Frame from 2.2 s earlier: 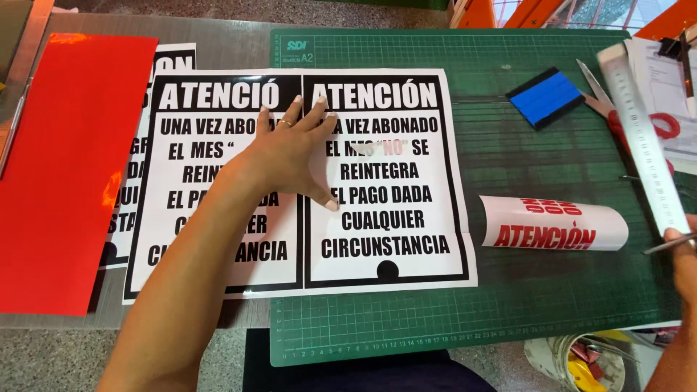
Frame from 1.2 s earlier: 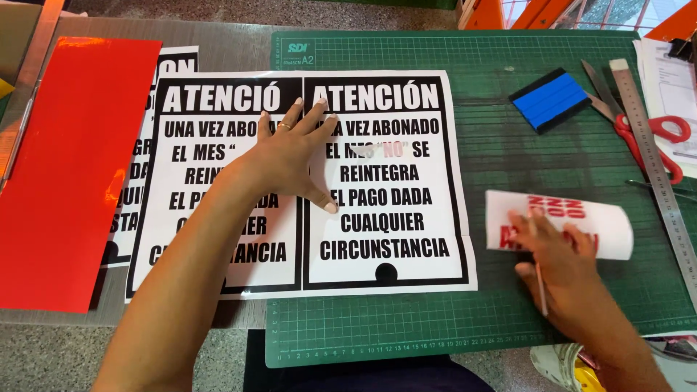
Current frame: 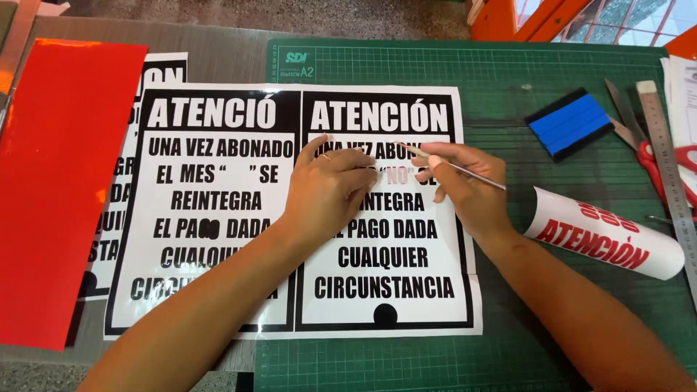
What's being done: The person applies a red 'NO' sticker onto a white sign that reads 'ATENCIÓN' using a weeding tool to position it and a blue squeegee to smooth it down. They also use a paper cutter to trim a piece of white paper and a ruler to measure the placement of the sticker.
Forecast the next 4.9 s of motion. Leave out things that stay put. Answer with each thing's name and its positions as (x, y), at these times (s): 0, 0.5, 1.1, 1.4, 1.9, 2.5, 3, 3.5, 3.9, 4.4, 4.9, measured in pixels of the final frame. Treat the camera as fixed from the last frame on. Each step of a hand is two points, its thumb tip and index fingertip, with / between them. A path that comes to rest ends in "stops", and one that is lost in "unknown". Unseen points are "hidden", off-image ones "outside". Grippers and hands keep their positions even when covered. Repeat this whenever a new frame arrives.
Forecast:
metal weeding tool: (454, 167) (472, 165) (466, 162) (469, 160) (471, 161) (474, 160) (485, 155) (479, 156) (487, 155) (479, 154) (461, 157)
left hand: (368, 180)/(374, 180) (371, 186)/(379, 184) (375, 186)/(380, 185) (374, 185)/(377, 185) (372, 185)/(377, 188) (371, 187)/(376, 188) (375, 188)/(377, 190) (375, 189)/(377, 189) (377, 192)/(378, 189) (377, 189)/(379, 189) (371, 184)/(377, 184)
right hand: (430, 163)/(424, 150) (434, 161)/(431, 153) (430, 164)/(429, 162) (434, 162)/(432, 161) (436, 163)/(433, 163) (437, 161)/(436, 162) (449, 152)/(448, 151) (445, 155)/(452, 148) (449, 156)/(462, 149) (447, 151)/(461, 148) (424, 157)/(438, 158)

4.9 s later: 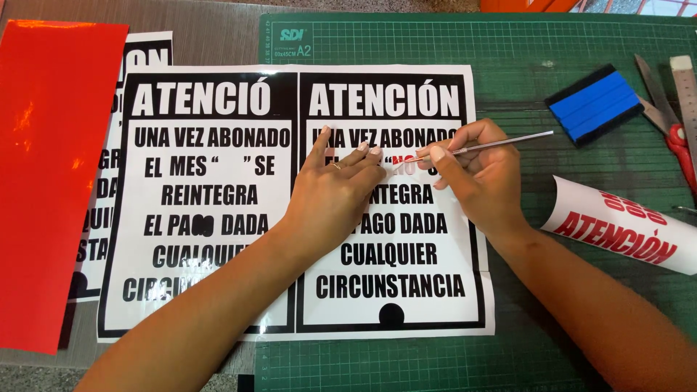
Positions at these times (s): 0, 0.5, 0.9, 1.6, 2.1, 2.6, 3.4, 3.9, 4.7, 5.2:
metal weeding tool: (475, 148) (477, 148) (481, 145) (487, 141) (492, 138) stops
strip of translucent transfer tape: (403, 170) (403, 170) (406, 168) (407, 168) (403, 175) (405, 176) (407, 178) (407, 179) (409, 186) (420, 201)
left hand: (375, 177)/(382, 177) (381, 182)/(385, 186) (392, 189)/(394, 194) (394, 198)/(402, 197) (392, 193)/(393, 201) (397, 193)/(389, 207) (392, 194)/(382, 209) (398, 195)/(381, 213) (399, 201)/(382, 216) (396, 212)/(392, 224)
right hand: (433, 148)/(449, 149) (433, 147)/(450, 150) (432, 146)/(449, 150) (445, 140)/(463, 140) (453, 137)/(475, 134) stops

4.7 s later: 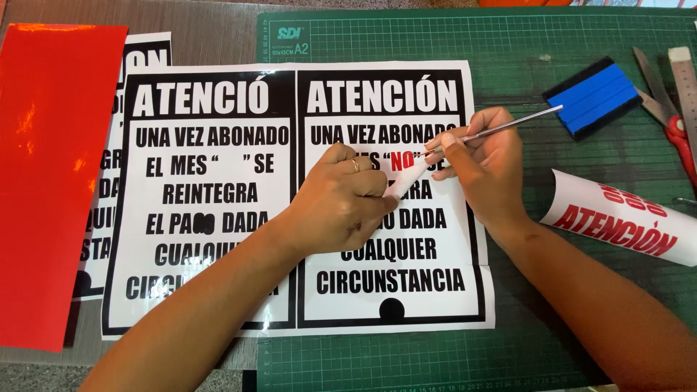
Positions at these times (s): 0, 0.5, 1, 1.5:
metal weeding tool: (490, 131) (493, 131) (516, 109) (404, 188)
strip of translucent transfer tape: (407, 180) (418, 194) (285, 22) (283, 21)
left hand: (398, 196)/(382, 211) (395, 206)/(392, 218) (309, 129)/(286, 75) (306, 125)/(279, 71)
right hand: (450, 134)/(469, 131) (450, 132)/(470, 132) (503, 111)/(486, 130) (407, 196)/(389, 169)

